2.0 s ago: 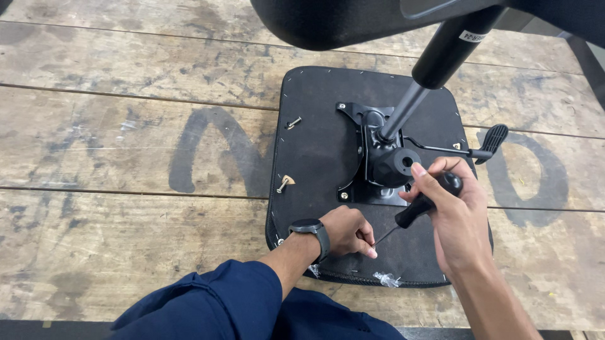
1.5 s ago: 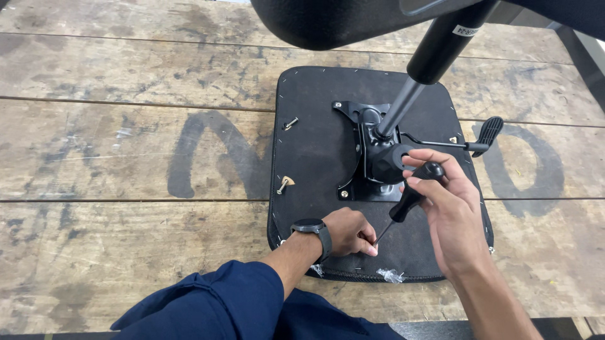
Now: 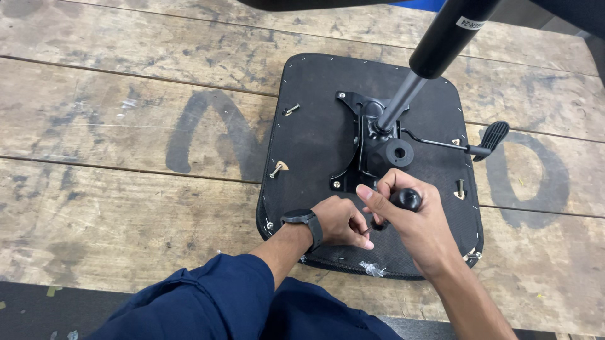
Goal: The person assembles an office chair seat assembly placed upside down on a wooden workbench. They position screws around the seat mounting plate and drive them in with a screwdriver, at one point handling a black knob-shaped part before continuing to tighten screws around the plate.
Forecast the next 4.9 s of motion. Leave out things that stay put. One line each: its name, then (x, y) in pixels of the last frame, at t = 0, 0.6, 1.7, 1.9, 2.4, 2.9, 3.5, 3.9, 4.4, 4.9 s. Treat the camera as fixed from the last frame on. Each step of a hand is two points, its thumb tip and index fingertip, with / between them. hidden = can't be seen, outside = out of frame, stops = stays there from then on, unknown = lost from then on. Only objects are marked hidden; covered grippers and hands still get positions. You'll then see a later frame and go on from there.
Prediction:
black-handled screwdriver: (397, 205) (406, 207) (409, 223) (422, 222) (419, 207) (442, 176) (438, 180) (442, 177) (453, 177) (456, 183)
left hand: (368, 248)/(362, 242) (373, 253)/(363, 245) (375, 249)/(366, 243) (372, 248)/(365, 244) (376, 243)/(369, 239) (372, 237)/(367, 232) (377, 229)/(363, 232) (380, 237)/(356, 252) (357, 280)/(334, 271) (367, 281)/(346, 284)
right hand: (363, 192)/(381, 208) (370, 190)/(388, 208) (377, 229)/(402, 213) (385, 218)/(406, 218) (393, 208)/(400, 199) (422, 170)/(431, 165) (428, 162)/(431, 163) (437, 171)/(444, 152) (449, 173)/(452, 154) (454, 175)/(463, 159)

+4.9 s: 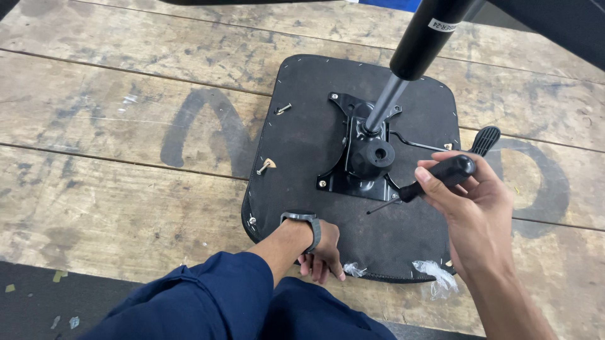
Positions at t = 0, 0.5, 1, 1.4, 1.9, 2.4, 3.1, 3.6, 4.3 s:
black-handled screwdriver: (427, 183) (490, 210) (549, 228) (558, 232) (585, 257) outside (592, 268) (582, 260) (581, 258)
left hand: (342, 280)/(322, 281) (397, 239)/(385, 219) (421, 256)/(415, 250) (428, 254)/(427, 246) (423, 249)/(421, 241) (473, 268)/(466, 247) (469, 260)/(463, 251) (473, 260)/(467, 253) (478, 268)/(474, 255)
right hand: (424, 175)/(435, 159) (499, 182)/(517, 192) (564, 198)/(583, 209) (575, 204)/(597, 217) outside outside (595, 239)/outside (579, 237)/(598, 234) (571, 228)/(581, 228)

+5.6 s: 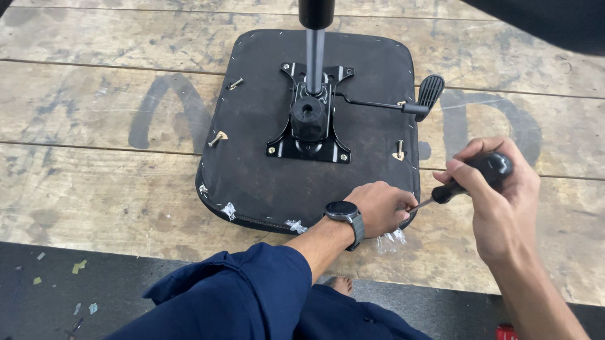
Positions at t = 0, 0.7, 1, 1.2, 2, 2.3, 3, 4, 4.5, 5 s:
black-handled screwdriver: (460, 183) (440, 180) (457, 170) (455, 161) (459, 165) (462, 156) (457, 157) (429, 166) (431, 177) (423, 177)
left hand: (407, 212)/(417, 207) (402, 164)/(432, 150) (462, 148)/(468, 141) (483, 183)/(475, 157) (486, 195)/(489, 174) (470, 168)/(502, 145) (462, 159)/(495, 144) (450, 167)/(465, 154) (452, 190)/(463, 173) (452, 189)/(452, 179)
right hand: (457, 162)/(465, 155) (433, 167)/(445, 158) (439, 165)/(454, 150) (442, 172)/(456, 150) (440, 174)/(480, 142) (434, 193)/(466, 148) (428, 184)/(451, 150) (412, 176)/(423, 168) (405, 184)/(421, 176) (404, 190)/(412, 184)

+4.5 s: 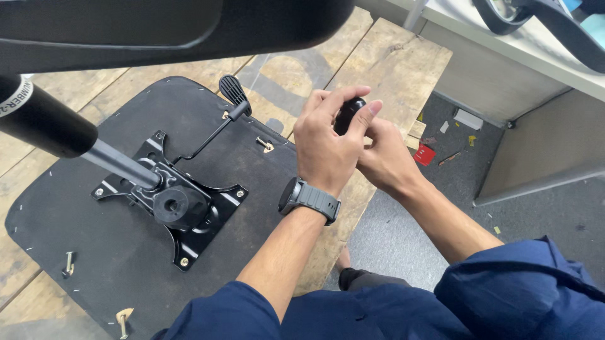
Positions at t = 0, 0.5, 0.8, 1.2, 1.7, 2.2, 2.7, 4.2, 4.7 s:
black-handled screwdriver: (349, 115) (344, 121) (348, 121) (343, 123) (358, 122) (355, 112) (345, 104) (341, 93) (344, 94)
left hand: (377, 106)/(366, 91) (377, 105)/(363, 101) (379, 109)/(365, 94) (363, 106)/(364, 101) (387, 111)/(377, 98) (382, 97)/(372, 90) (367, 90)/(359, 69) (355, 80)/(352, 60) (365, 79)/(355, 52)
right hand: (337, 138)/(335, 124) (340, 142)/(337, 134) (340, 142)/(339, 135) (340, 145)/(334, 124) (350, 142)/(346, 133) (353, 138)/(341, 118) (346, 138)/(336, 116) (347, 126)/(326, 105) (347, 132)/(325, 105)

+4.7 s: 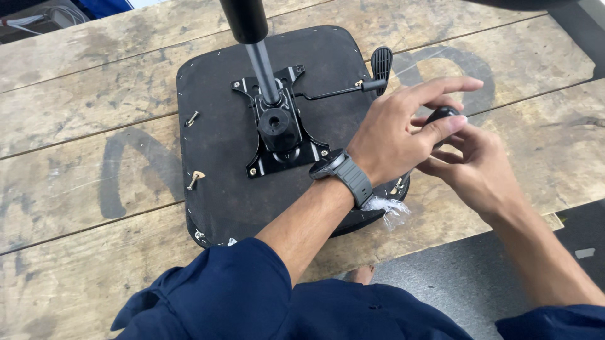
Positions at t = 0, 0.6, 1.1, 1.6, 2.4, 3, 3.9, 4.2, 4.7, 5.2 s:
black-handled screwdriver: (440, 126) (445, 132) (447, 129) (448, 127) (450, 150) (435, 146) (445, 146) (456, 152) (449, 149) (453, 155)
left hand: (467, 122)/(479, 89) (471, 125)/(479, 99) (472, 125)/(478, 97) (472, 127)/(489, 95) (415, 136)/(416, 137) (415, 199)/(406, 180) (405, 190)/(413, 179) (403, 193)/(413, 186) (404, 190)/(408, 184) (403, 188)/(411, 190)
right hand: (418, 162)/(419, 125) (426, 163)/(424, 130) (428, 162)/(428, 126) (425, 160)/(423, 132) (416, 152)/(428, 149) (419, 164)/(419, 139) (432, 154)/(441, 126) (429, 143)/(455, 127) (432, 154)/(433, 131) (419, 142)/(444, 143)

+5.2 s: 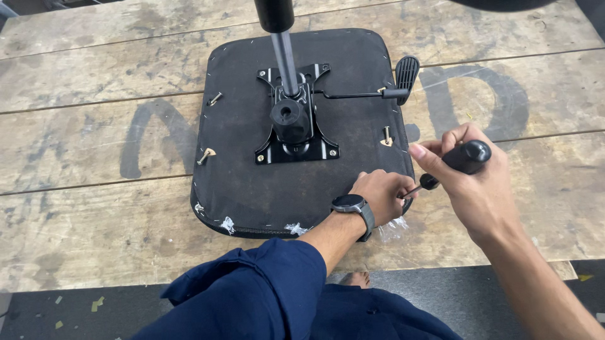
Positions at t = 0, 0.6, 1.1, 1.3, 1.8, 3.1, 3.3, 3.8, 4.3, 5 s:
black-handled screwdriver: (448, 167) (472, 114) (387, 117) (390, 119) (406, 123) (452, 147) (447, 151) (444, 155) (432, 151) (427, 156)
long silver screw: (387, 134) (387, 134) (390, 139) (391, 140) (393, 143) (402, 134) (398, 140) (396, 143) stops
left hand: (403, 197)/(411, 200) (392, 199)/(402, 191) (364, 198)/(346, 219) (364, 194)/(348, 215) (364, 192)/(348, 215) (363, 215)/(342, 231) stops
right hand: (416, 149)/(442, 154) (444, 90)/(462, 93) (369, 132)/(388, 117) (375, 134)/(386, 128) (391, 138)/(400, 138) (415, 134)/(417, 131) (409, 135)/(414, 135) (406, 145)/(408, 141) (392, 138)/(397, 137) (391, 138)/(396, 138)

